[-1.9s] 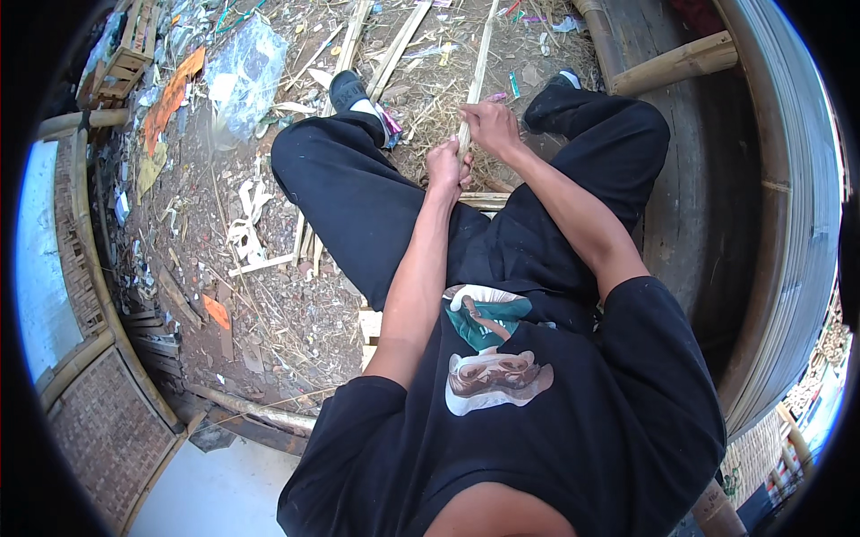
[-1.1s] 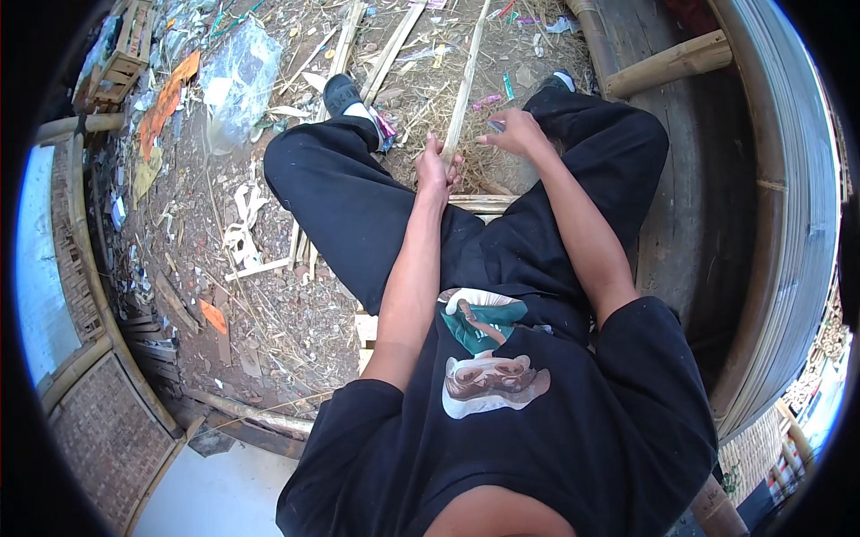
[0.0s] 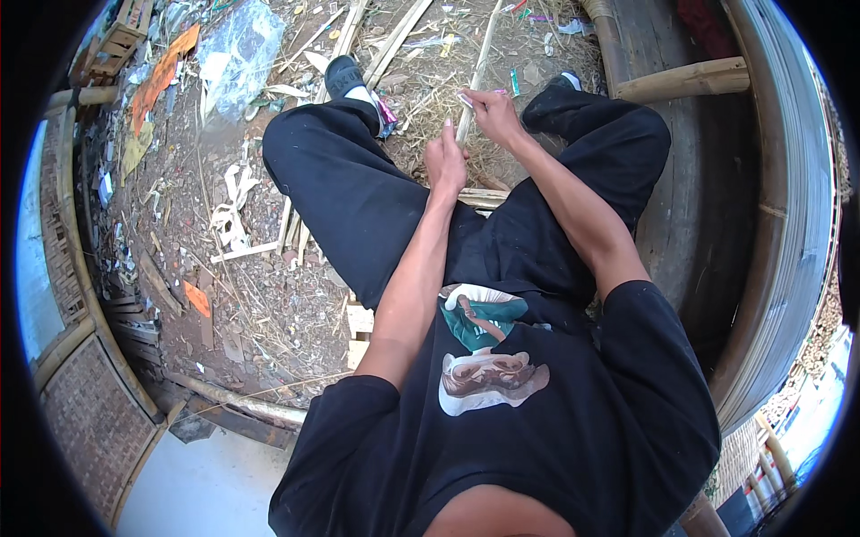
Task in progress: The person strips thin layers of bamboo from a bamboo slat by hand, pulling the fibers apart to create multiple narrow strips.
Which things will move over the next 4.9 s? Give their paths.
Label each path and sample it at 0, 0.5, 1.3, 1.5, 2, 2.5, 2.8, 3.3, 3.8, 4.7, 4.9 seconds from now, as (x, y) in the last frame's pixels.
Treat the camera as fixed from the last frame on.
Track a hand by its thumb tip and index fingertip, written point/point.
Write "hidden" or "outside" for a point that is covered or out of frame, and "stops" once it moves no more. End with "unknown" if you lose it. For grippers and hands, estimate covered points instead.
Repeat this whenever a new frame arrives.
small metal blade: (468, 102) (467, 107) (459, 112) (460, 116) (500, 114) (494, 93) (463, 95) (460, 98) (446, 123) (469, 97) (467, 94)
left hand: (448, 117)/(467, 144) (441, 117)/(455, 129) (444, 126)/(455, 145) (445, 125)/(456, 143) (411, 114)/(453, 127) (426, 110)/(451, 117) (428, 110)/(453, 116) (419, 113)/(450, 120) (410, 114)/(443, 122) (419, 115)/(450, 119) (418, 116)/(449, 120)
right hand: (473, 96)/(464, 87) (463, 103)/(462, 97) (455, 104)/(455, 103) (456, 111)/(457, 113) (485, 112)/(488, 105) (491, 95)/(488, 85) (468, 91)/(457, 80) (465, 95)/(458, 84) (447, 116)/(440, 107) (468, 100)/(464, 83) (468, 100)/(461, 85)

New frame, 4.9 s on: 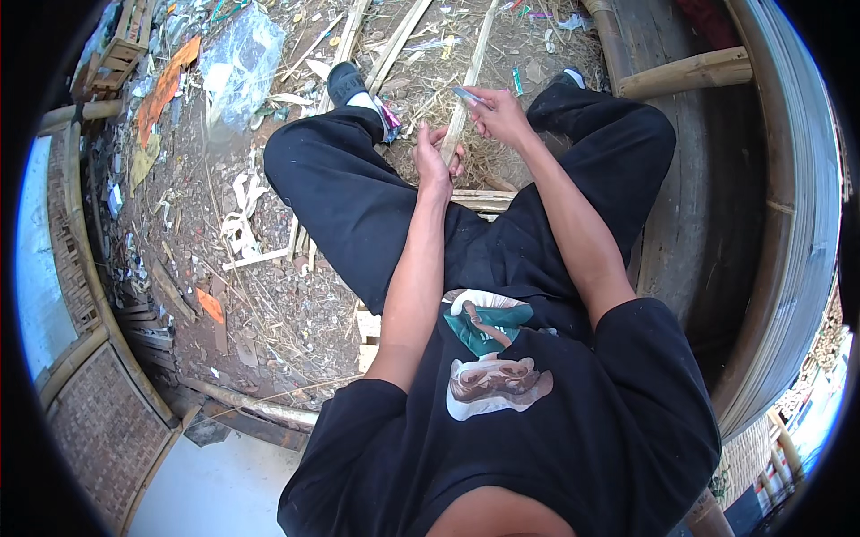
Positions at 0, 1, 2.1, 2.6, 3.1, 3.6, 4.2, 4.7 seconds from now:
long pale bamboo slat: (472, 75) (470, 79) (476, 72) (472, 72) (474, 77) (467, 93) (468, 98) (466, 101)
small metal blade: (468, 97) (461, 105) (466, 104) (481, 82) (472, 103) (465, 99) stops
left hand: (420, 121)/(451, 123) (422, 121)/(452, 129) (438, 123)/(453, 127) (433, 125)/(450, 131) (435, 120)/(454, 129) (433, 120)/(455, 129) stops
right hand: (469, 103)/(461, 88) (468, 109)/(453, 97) (458, 99)/(461, 98) (474, 82)/(475, 80) (473, 104)/(468, 94) (467, 100)/(460, 89) (472, 99)/(461, 89) (466, 106)/(459, 95)

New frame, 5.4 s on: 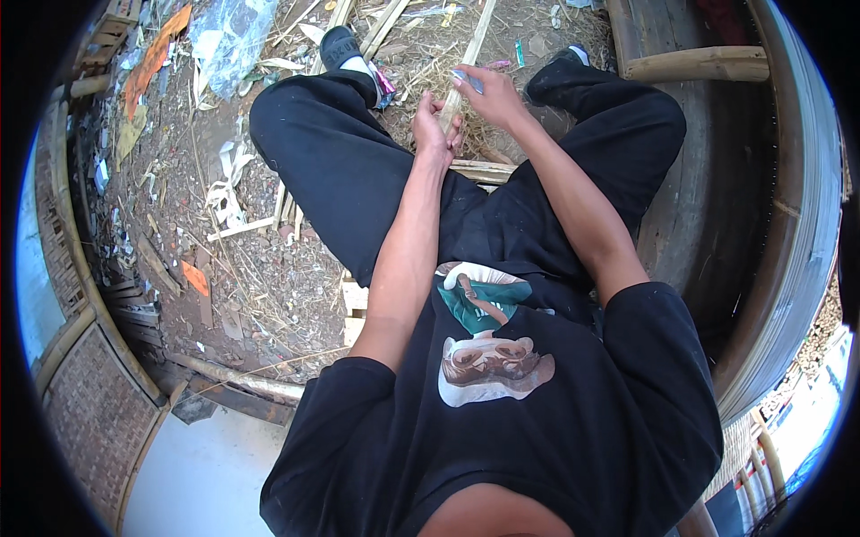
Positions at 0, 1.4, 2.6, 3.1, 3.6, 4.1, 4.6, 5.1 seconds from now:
small metal blade: (469, 81) (472, 113) (465, 74) (461, 74) (462, 82) (464, 82) (467, 83) (469, 91)
left hand: (424, 88)/(445, 99) (445, 95)/(455, 97) (427, 80)/(461, 91) (423, 79)/(456, 97) (419, 84)/(455, 101) (414, 83)/(451, 95) (442, 87)/(455, 98) (446, 90)/(460, 102)
right hand: (456, 77)/(458, 64) (465, 102)/(461, 97) (475, 70)/(459, 57) (474, 71)/(457, 57) (467, 80)/(454, 67) (459, 79)/(455, 66) (458, 75)/(457, 68) (462, 86)/(456, 77)

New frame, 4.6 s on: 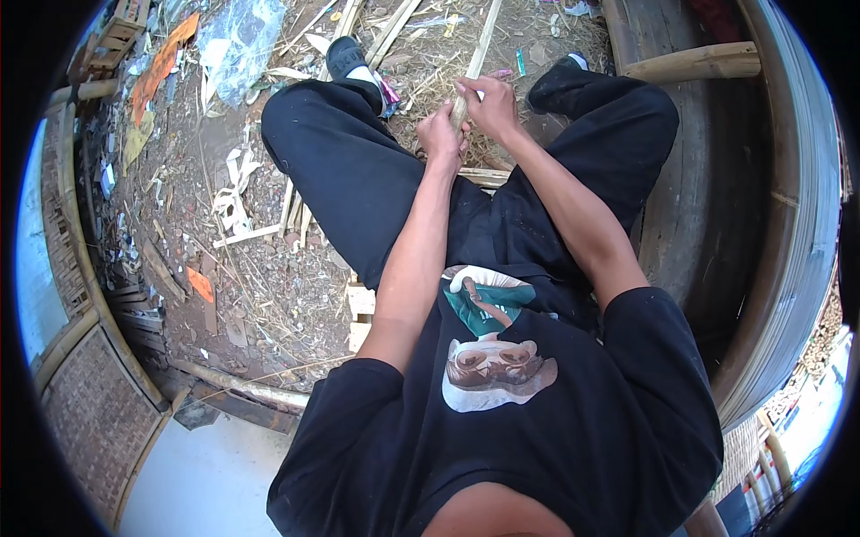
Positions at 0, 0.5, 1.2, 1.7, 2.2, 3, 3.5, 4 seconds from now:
small metal blade: (470, 91) (473, 100) (500, 99) (480, 86) (465, 82) stops
left hand: (446, 96)/(459, 106) (450, 98)/(464, 110) (437, 95)/(453, 104) (437, 94)/(456, 104) (434, 90)/(468, 104) (422, 94)/(465, 106) (434, 87)/(472, 105) (421, 88)/(468, 100)
right hand: (461, 84)/(461, 77) (466, 94)/(460, 86) (493, 91)/(493, 82) (481, 91)/(480, 76) (474, 81)/(462, 69) (469, 91)/(458, 79) (468, 83)/(455, 74) (471, 85)/(455, 73)

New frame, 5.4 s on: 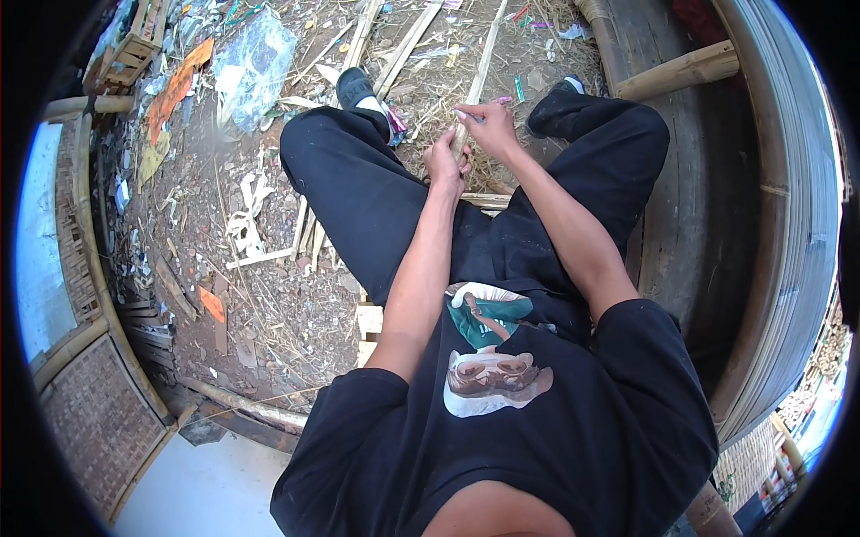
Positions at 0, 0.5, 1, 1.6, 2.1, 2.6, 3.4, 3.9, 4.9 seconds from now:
small metal blade: (468, 115) (469, 115) hidden hidden (504, 119) (471, 114) stops
right hand: (460, 113)/(459, 105) (465, 114)/(461, 106) (465, 116)/(474, 115) (467, 125)/(471, 122) (495, 115)/(504, 115) (476, 110)/(466, 99) (465, 116)/(462, 104) stops

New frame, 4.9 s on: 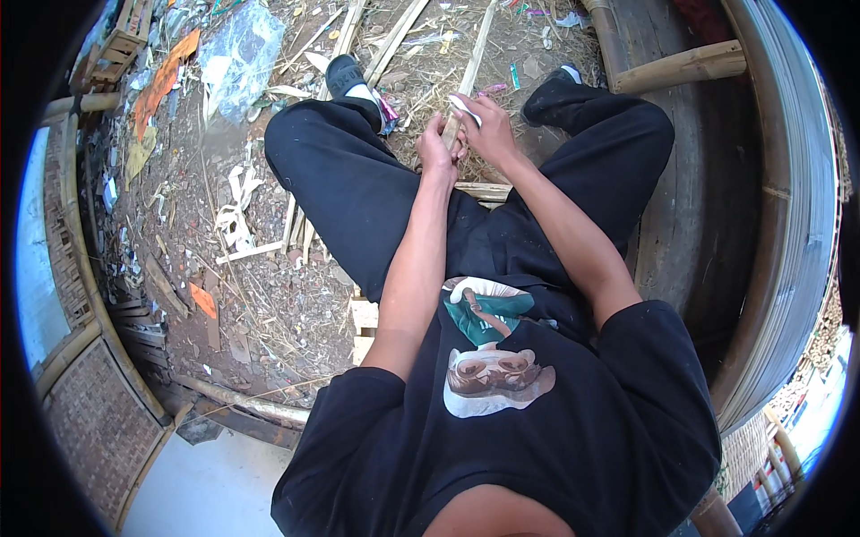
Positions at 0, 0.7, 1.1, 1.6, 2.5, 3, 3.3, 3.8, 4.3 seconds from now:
small metal blade: (465, 109) (462, 122) (486, 102) (480, 95) (463, 96) (458, 110) (456, 111) (455, 108) hidden
left hand: (436, 110)/(453, 117) (416, 108)/(451, 120) (403, 113)/(450, 119) (451, 113)/(463, 118) (424, 105)/(460, 118) (412, 110)/(456, 122) stops
right hand: (459, 111)/(457, 91) (459, 115)/(452, 104) (480, 108)/(476, 94) (481, 98)/(479, 84) (468, 97)/(458, 85) (463, 110)/(450, 97) (461, 112)/(453, 99) (453, 105)/(453, 97) (452, 117)/(447, 111)

